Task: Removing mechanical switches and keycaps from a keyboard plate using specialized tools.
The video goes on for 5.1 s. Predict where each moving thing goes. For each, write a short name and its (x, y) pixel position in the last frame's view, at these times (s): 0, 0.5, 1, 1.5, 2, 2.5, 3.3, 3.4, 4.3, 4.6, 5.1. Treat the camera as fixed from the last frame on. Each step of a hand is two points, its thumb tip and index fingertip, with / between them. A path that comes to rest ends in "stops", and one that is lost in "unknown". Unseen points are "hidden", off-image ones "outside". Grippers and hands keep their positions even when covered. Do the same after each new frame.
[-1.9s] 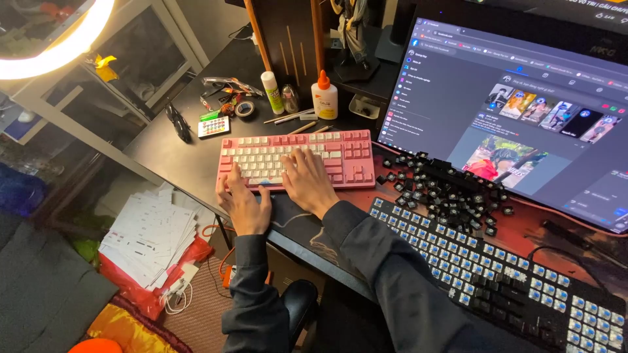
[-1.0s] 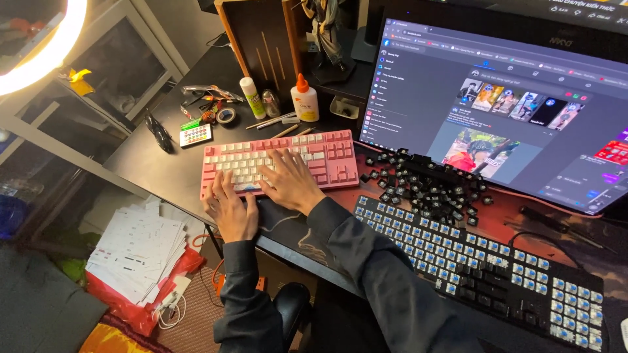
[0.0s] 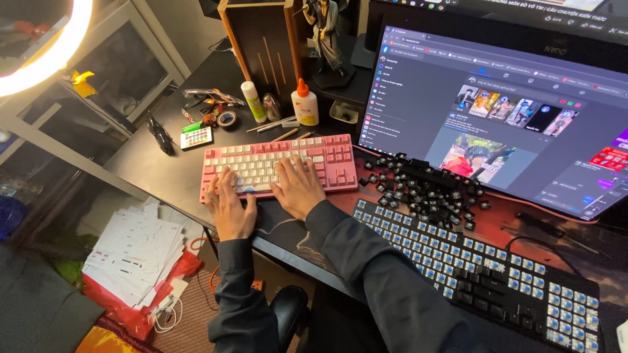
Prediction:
left hand: (250, 198)/(234, 173) (250, 198)/(227, 169) (248, 198)/(242, 183) (247, 197)/(241, 181) (247, 195)/(243, 182) (247, 191)/(245, 181) (458, 301)/(462, 252) (461, 300)/(467, 248) (459, 298)/(462, 246) stops
right hand: (271, 185)/(277, 165) (273, 190)/(276, 168) (266, 190)/(269, 167) (276, 191)/(283, 167) (279, 191)/(287, 163) (331, 217)/(329, 217) (485, 268)/(485, 260) (488, 259)/(488, 256) (480, 275)/(487, 262) (482, 276)/(493, 268) (472, 265)/(473, 256)

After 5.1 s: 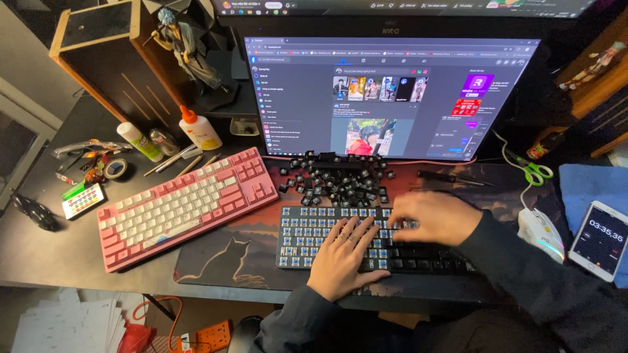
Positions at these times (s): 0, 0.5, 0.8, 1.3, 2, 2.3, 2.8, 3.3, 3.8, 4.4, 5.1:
right hand: (392, 238)/(392, 229) (387, 248)/(394, 239) (387, 247)/(394, 239) (383, 250)/(387, 232) (395, 273)/(395, 252) (395, 277)/(387, 248) (395, 270)/(389, 247) (397, 257)/(392, 255) (394, 254)/(397, 241) (392, 249)/(387, 236) (410, 218)/(383, 202)

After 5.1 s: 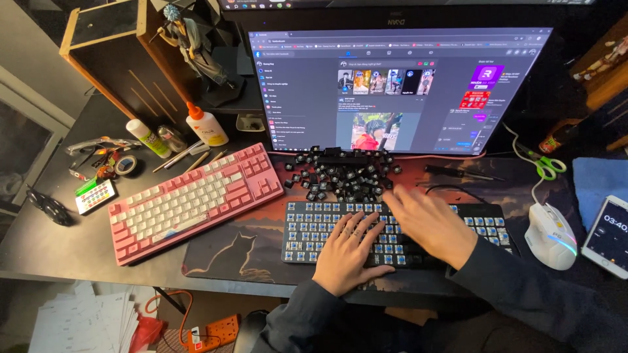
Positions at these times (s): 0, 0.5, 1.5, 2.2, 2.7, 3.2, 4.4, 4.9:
right hand: (416, 213)/(389, 196) (402, 245)/(404, 232) (420, 199)/(388, 171) (414, 267)/(411, 238) (407, 265)/(409, 245) (415, 258)/(414, 248) (423, 267)/(425, 239) (430, 257)/(430, 249)

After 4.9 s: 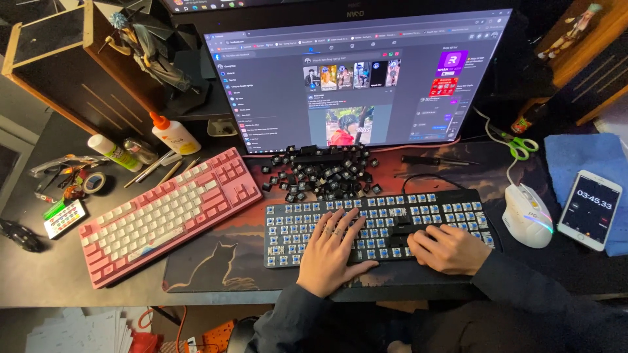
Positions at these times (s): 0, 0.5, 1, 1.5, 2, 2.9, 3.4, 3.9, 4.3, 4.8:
right hand: (413, 247)/(413, 240) (398, 211)/(397, 201) (405, 253)/(401, 227) (407, 239)/(401, 232) (403, 238)/(414, 247) (404, 241)/(409, 238) (402, 249)/(402, 242) (400, 246)/(403, 236) (409, 241)/(408, 235) (401, 243)/(385, 237)

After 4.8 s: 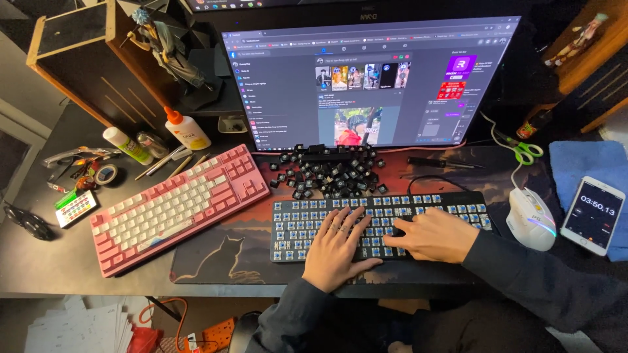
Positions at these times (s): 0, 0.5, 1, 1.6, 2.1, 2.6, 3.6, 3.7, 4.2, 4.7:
right hand: (404, 243)/(389, 237) (401, 240)/(392, 237) (406, 243)/(389, 240) (418, 239)/(393, 237) (405, 250)/(392, 240) (400, 179)/(349, 161) (400, 228)/(394, 228) (400, 229)/(394, 230) (412, 232)/(395, 235) (398, 222)/(399, 227)

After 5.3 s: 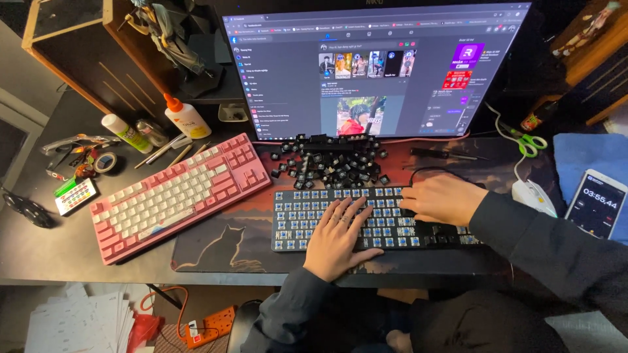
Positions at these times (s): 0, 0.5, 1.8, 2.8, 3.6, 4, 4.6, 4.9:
left hand: (382, 251)/(372, 208) (382, 251)/(372, 209) (266, 208)/(250, 198) (153, 241)/(133, 241) (153, 231)/(133, 223) (151, 229)/(133, 223) (156, 229)/(132, 216) (157, 224)/(142, 213)
right hand: (417, 216)/(405, 205) (417, 214)/(399, 208) (277, 185)/(283, 181) (192, 209)/(189, 183) (188, 224)/(183, 208) (179, 223)/(177, 203) (172, 222)/(170, 204) (176, 221)/(171, 202)

